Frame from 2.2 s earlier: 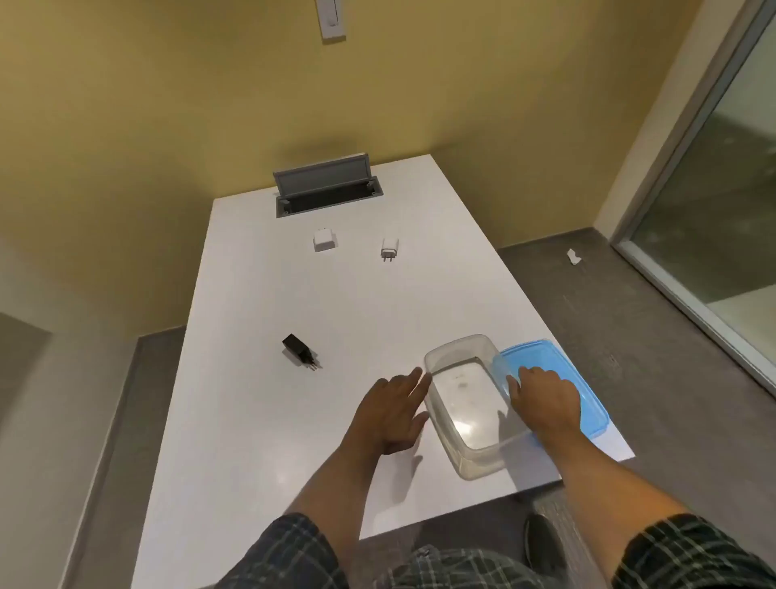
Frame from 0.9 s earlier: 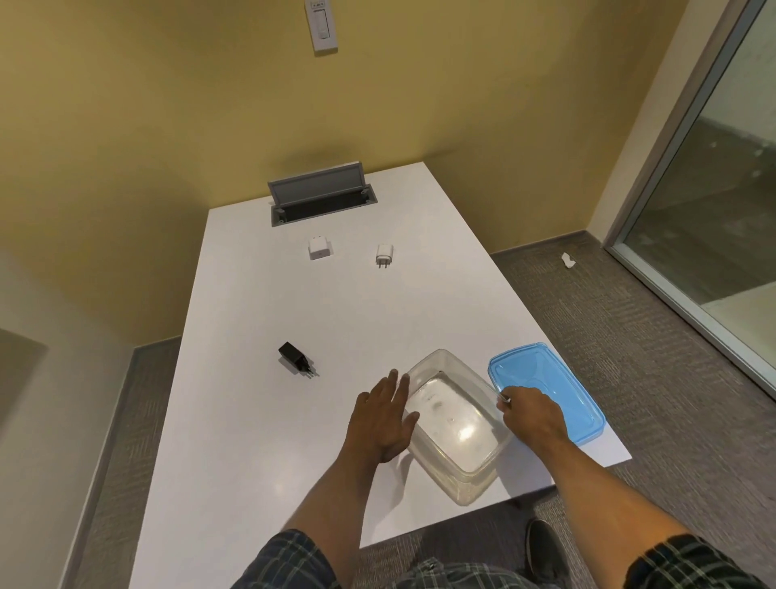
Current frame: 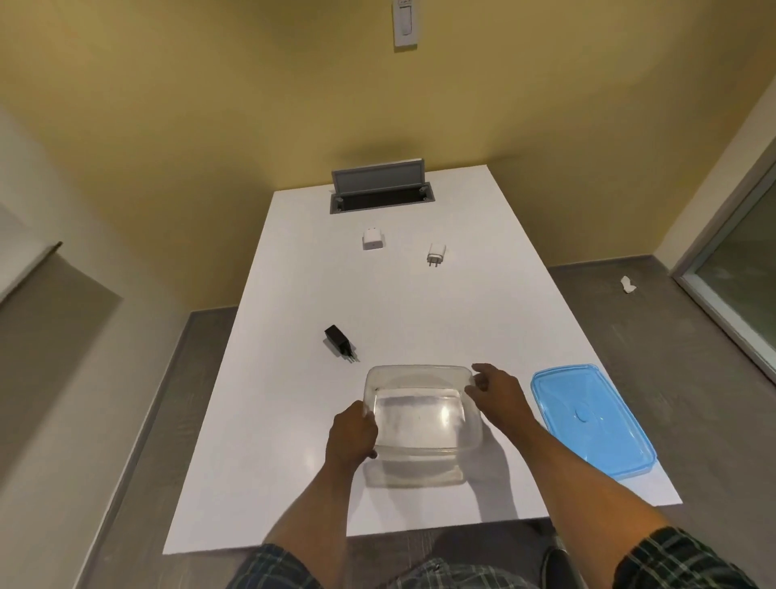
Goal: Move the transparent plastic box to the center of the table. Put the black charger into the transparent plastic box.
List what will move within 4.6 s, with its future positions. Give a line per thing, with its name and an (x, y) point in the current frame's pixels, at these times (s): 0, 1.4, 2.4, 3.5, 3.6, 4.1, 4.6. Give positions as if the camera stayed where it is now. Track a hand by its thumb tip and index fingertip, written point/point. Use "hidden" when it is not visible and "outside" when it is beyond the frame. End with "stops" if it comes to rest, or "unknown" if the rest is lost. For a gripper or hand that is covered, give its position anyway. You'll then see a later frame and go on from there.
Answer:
black charger: (339, 341) (339, 341) (339, 341) (339, 341) (334, 337) (356, 348) (356, 353)
left hand: (365, 416)/(368, 427) (368, 432)/(371, 414) (366, 405)/(362, 410) (344, 355)/(352, 332) (341, 352)/(346, 333) (340, 342)/(341, 338) (347, 345)/(356, 345)
right hand: (472, 392)/(473, 370) (481, 414)/(465, 374) (458, 390)/(466, 363) (434, 386)/(432, 364) (432, 387)/(431, 366) (432, 390)/(434, 364) (440, 389)/(444, 362)

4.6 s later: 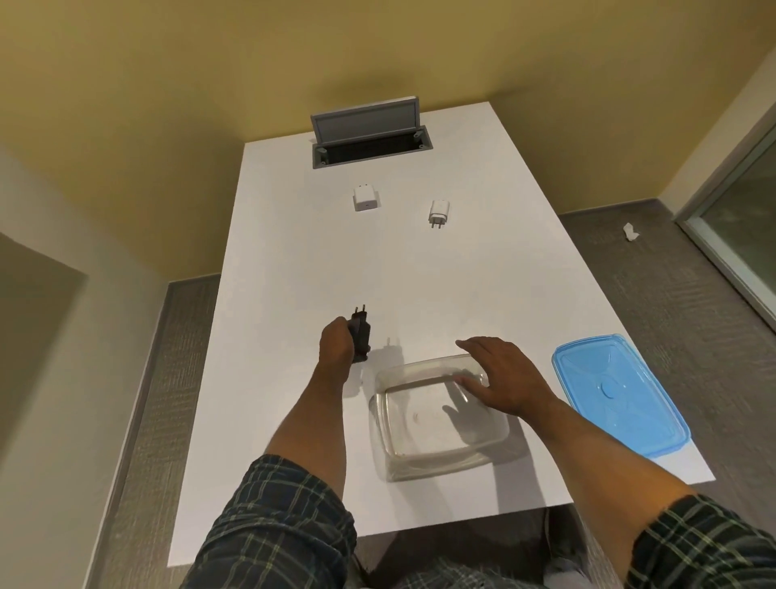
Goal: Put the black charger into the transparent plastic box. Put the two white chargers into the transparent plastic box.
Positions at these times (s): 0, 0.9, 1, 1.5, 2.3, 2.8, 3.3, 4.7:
black charger: (359, 335) (419, 389) (425, 394) hidden hidden (408, 424) stops
left hand: (349, 331)/(360, 330) (427, 405)/(409, 392) (428, 409)/(414, 392) (417, 420)/(410, 391) (415, 416)/(413, 398) (418, 390)/(415, 391) (363, 351)/(355, 348) (353, 315)/(336, 297)
right hand: (459, 377)/(461, 345) (496, 395)/(483, 364) (499, 397)/(485, 367) (497, 395)/(482, 361) (496, 392)/(482, 358) (484, 391)/(484, 367) (459, 350)/(467, 336) (383, 287)/(383, 257)

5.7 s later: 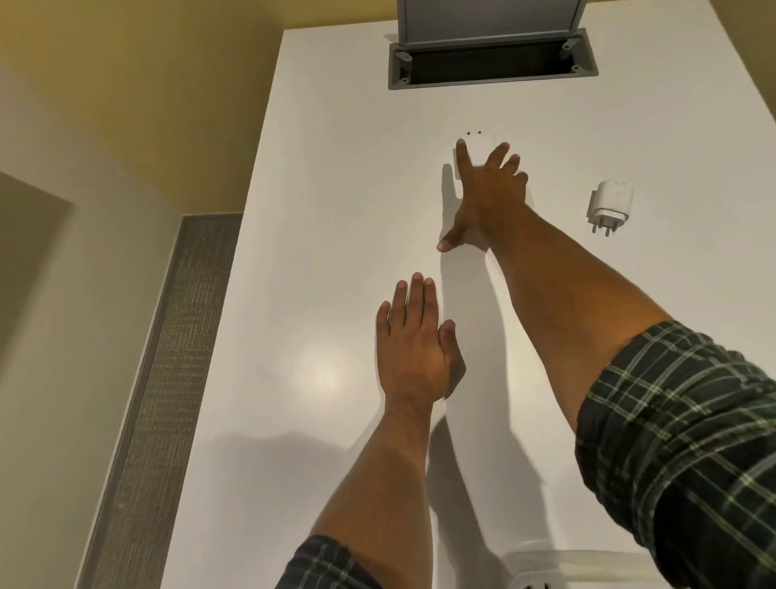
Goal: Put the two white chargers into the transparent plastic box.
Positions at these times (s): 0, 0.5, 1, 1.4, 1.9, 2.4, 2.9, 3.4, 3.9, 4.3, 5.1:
large white charger: (477, 148) (468, 150) (478, 201) (539, 267) (621, 368) (654, 482) outside outside outside outside outside
left hand: (444, 321)/(425, 284) (445, 321)/(424, 283) (441, 324)/(424, 288) (442, 353)/(424, 312) (443, 521)/(420, 463) outside/(420, 567) outside/(421, 563) outside/(419, 569) outside/(417, 567) outside/(420, 566) (481, 490)/(478, 434)
right hand: (438, 248)/(466, 140) (435, 248)/(454, 161) (482, 230)/(480, 227) (555, 292)/(535, 281) (677, 391)/(664, 360) (753, 574)/(700, 493) outside outside outside outside (691, 508)/(689, 489)

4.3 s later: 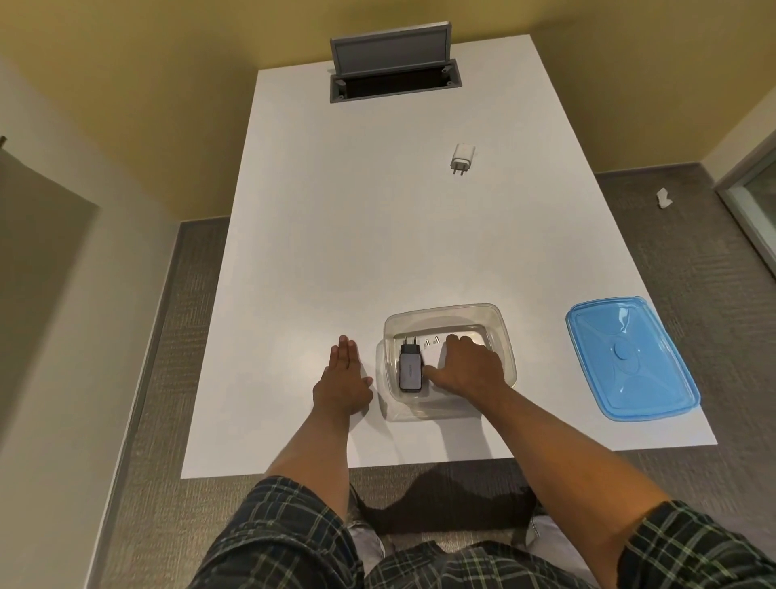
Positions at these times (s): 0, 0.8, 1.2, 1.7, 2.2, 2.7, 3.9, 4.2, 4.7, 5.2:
small white charger: (462, 158) (462, 158) (462, 158) (462, 158) (459, 158) (451, 187) (464, 345) hidden hidden hidden
left hand: (366, 376)/(349, 342) (382, 302)/(380, 274) (410, 271)/(393, 246) (408, 240)/(400, 220) (407, 241)/(400, 219) (407, 241)/(400, 222) (379, 393)/(350, 360) stops
right hand: (424, 365)/(449, 349) (461, 264)/(460, 257) (461, 228)/(466, 205) (451, 182)/(461, 159) (454, 163)/(454, 165) (449, 192)/(462, 175) (471, 360)/(465, 341) (484, 350)/(478, 351) (480, 347)/(470, 351) (483, 367)/(456, 366)

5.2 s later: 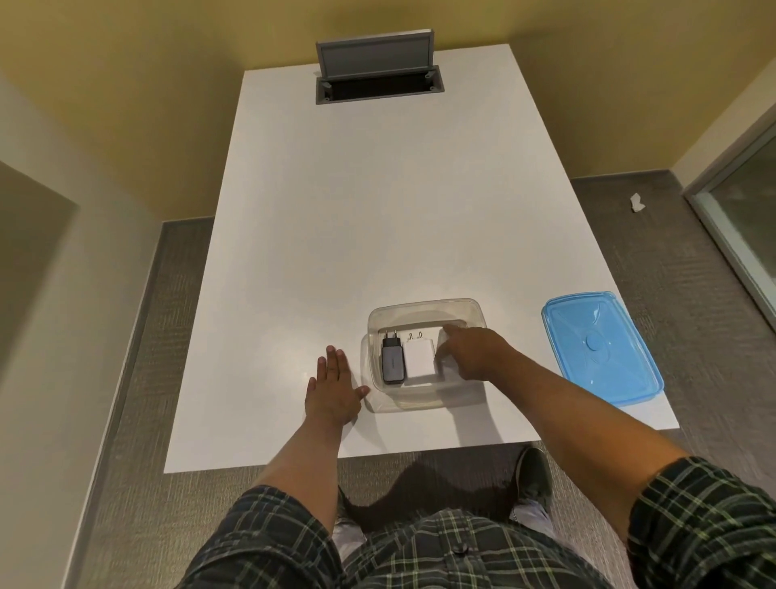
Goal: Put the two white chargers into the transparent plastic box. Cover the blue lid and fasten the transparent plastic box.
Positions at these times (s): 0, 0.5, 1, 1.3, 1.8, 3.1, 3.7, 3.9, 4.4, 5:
blue plastic lid: (601, 347) (601, 347) (601, 347) (601, 347) (590, 347) (506, 235) (429, 314) (424, 330) (426, 336) (430, 338)
left hand: (364, 387)/(338, 353) (356, 382)/(336, 353) (374, 311)/(380, 318) (476, 311)/(477, 311) (543, 375)/(557, 348) (466, 236)/(442, 218) (381, 311)/(370, 323) (369, 329)/(359, 350) (364, 340)/(359, 361) (373, 345)/(363, 326)
right hand: (463, 359)/(438, 359) (469, 349)/(450, 343) (529, 314)/(525, 313) (602, 350)/(596, 348) (585, 372)/(595, 379) (587, 235)/(576, 243) (469, 283)/(481, 282) (446, 309)/(470, 291) (444, 311)/(469, 289) (455, 313)/(471, 296)

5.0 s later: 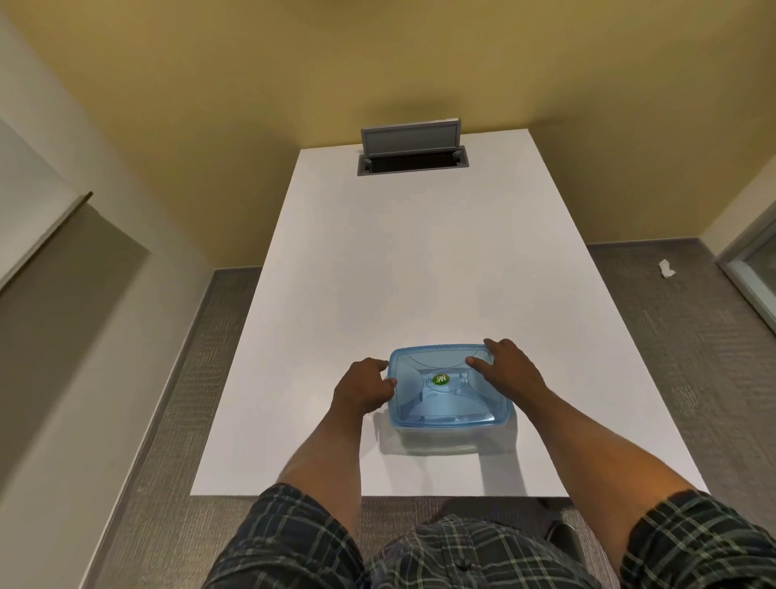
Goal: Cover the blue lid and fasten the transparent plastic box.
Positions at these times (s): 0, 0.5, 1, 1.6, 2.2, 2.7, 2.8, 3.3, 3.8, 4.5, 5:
left hand: (392, 383)/(384, 366) (411, 418)/(394, 349) (412, 424)/(395, 347) (412, 423)/(394, 347) (412, 425)/(394, 347) (412, 435)/(394, 350) (412, 438)/(395, 350) (410, 438)/(396, 356) (407, 438)/(395, 360) (411, 436)/(397, 352) (409, 435)/(396, 347)
right hand: (470, 359)/(487, 344) (479, 391)/(484, 340) (493, 426)/(484, 339) (492, 427)/(485, 332) (491, 425)/(498, 341) (490, 421)/(494, 395) (490, 425)/(502, 405) (491, 427)/(503, 416) (480, 346)/(500, 367) (485, 350)/(511, 357) (479, 343)/(492, 358)

